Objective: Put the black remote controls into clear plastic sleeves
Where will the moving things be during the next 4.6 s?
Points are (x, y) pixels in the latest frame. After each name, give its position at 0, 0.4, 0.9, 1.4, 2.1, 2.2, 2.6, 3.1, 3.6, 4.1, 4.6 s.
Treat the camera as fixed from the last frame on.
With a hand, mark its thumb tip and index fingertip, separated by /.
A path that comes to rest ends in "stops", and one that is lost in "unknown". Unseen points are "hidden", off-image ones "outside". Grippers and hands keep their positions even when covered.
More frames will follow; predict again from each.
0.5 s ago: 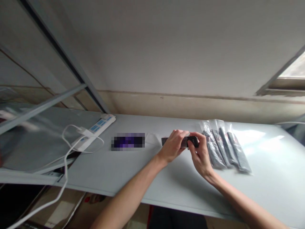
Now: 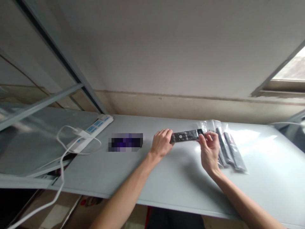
black remote control: (183, 136) (178, 138) (187, 138) (182, 138) (195, 145) (196, 146) (198, 144) (192, 147) (187, 147) stops
clear plastic sleeve: (179, 136) (183, 137) (190, 135) (184, 131) (194, 139) (196, 141) (198, 139) (192, 142) (187, 142) stops
left hand: (171, 138)/(172, 137) (172, 138)/(174, 137) (182, 147)/(179, 141) (189, 147)/(183, 133) (188, 151)/(193, 138) (189, 152)/(193, 138) (213, 154)/(214, 141) (205, 155)/(208, 145) (194, 153)/(198, 142) (180, 143)/(181, 146) (175, 140)/(170, 149)
right hand: (201, 135)/(205, 135) (192, 139)/(185, 140) (200, 128)/(196, 132) (193, 133)/(196, 120) (197, 137)/(191, 128) (205, 135)/(202, 125) (220, 145)/(218, 133) (212, 144)/(207, 134) (199, 142)/(195, 132) (191, 144)/(182, 138) (197, 145)/(199, 153)

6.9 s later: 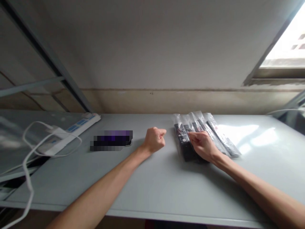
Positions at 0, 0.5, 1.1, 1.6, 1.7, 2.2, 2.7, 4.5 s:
left hand: (161, 140)/(157, 139) (161, 140)/(158, 139) (166, 137)/(170, 139) (169, 137)/(172, 140) (171, 138)/(172, 140) (169, 139)/(172, 143) (164, 140)/(172, 143) (168, 142)/(170, 144)
right hand: (194, 143)/(201, 143) (194, 144)/(200, 143) (194, 143)/(200, 143) (194, 143)/(199, 143) (194, 144)/(199, 143) (193, 144)/(199, 144) (192, 146)/(196, 146) (164, 140)/(164, 154)

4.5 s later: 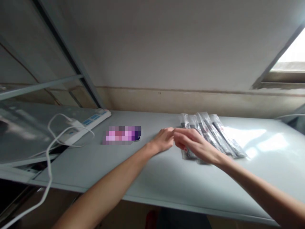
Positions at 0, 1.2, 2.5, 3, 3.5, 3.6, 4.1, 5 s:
left hand: (173, 140)/(176, 141) (174, 126)/(173, 120) (170, 116)/(170, 111) (169, 112)/(168, 107) (168, 112)/(168, 108) (168, 112)/(168, 108) (168, 112)/(168, 111) (167, 112)/(167, 111)
right hand: (174, 135)/(174, 148) (170, 125)/(172, 123) (172, 117)/(174, 109) (171, 112)/(173, 108) (171, 112)/(173, 107) (172, 112)/(173, 107) (171, 112)/(172, 109) (173, 112)/(172, 113)

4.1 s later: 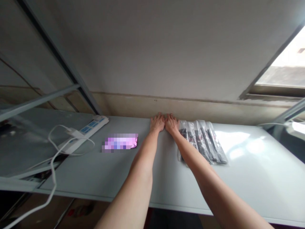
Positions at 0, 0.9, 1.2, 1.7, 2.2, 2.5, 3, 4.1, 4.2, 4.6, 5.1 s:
black remote control: (183, 141) (183, 141) (183, 141) (183, 141) (183, 141) (183, 141) (183, 141) (178, 135) (176, 136) (179, 128) (181, 129)
clear plastic sleeve: (183, 137) (183, 137) (183, 137) (183, 137) (183, 137) (183, 137) (183, 137) (175, 132) (172, 134) (175, 128) (183, 129)
left hand: (164, 119)/(165, 117) (163, 119)/(163, 118) (163, 121)/(167, 119) (166, 135)/(170, 130) (167, 136)/(172, 130) (159, 135)/(167, 135) (160, 140)/(167, 139) (169, 131)/(164, 126) (167, 130)/(163, 127) (165, 131)/(162, 126) (168, 132)/(166, 131)
right hand: (167, 119)/(168, 115) (169, 119)/(168, 119) (169, 123)/(164, 120) (183, 142)/(175, 134) (182, 141)/(179, 133) (182, 141)/(178, 135) (187, 140)/(185, 138) (181, 145)/(180, 131) (179, 145)/(181, 130) (197, 129)/(191, 134) (205, 127)/(204, 135)

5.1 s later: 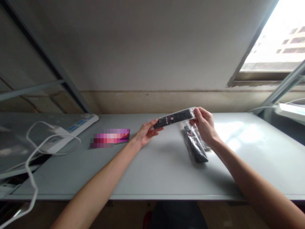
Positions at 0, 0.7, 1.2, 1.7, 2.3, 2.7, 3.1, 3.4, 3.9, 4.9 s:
black remote control: (173, 118) (172, 119) (168, 119) (166, 114) (154, 124) (152, 132) (152, 138) (152, 142) (155, 146) (156, 146)
clear plastic sleeve: (174, 118) (181, 116) (198, 113) (197, 110) (174, 127) (171, 129) (169, 127) (167, 127) (161, 125) (163, 123)
left hand: (159, 120)/(158, 121) (160, 121)/(158, 123) (159, 121)/(157, 122) (164, 131)/(166, 120) (158, 117)/(157, 120) (162, 121)/(156, 120) (159, 128)/(158, 119) (157, 132)/(160, 126) (161, 134)/(167, 128) (162, 135)/(162, 126)
right hand: (194, 108)/(195, 118) (199, 108)/(196, 108) (213, 113)/(213, 111) (210, 114)/(212, 114) (176, 131)/(185, 109) (182, 135)/(185, 110) (178, 129)/(176, 114) (171, 136)/(168, 128) stops

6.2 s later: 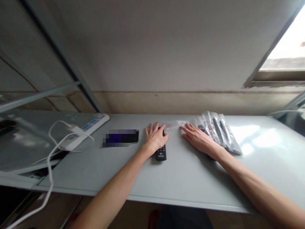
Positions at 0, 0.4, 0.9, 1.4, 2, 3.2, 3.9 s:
black remote in clear sleeve: (206, 141) (206, 141) (206, 141) (206, 141) (206, 141) (175, 119) (177, 119)
right hand: (183, 134)/(179, 128) (184, 133)/(181, 127) (184, 133)/(182, 127) (184, 132)/(182, 126) (190, 128)/(184, 125) (180, 129)/(179, 118) (185, 128)/(186, 112)

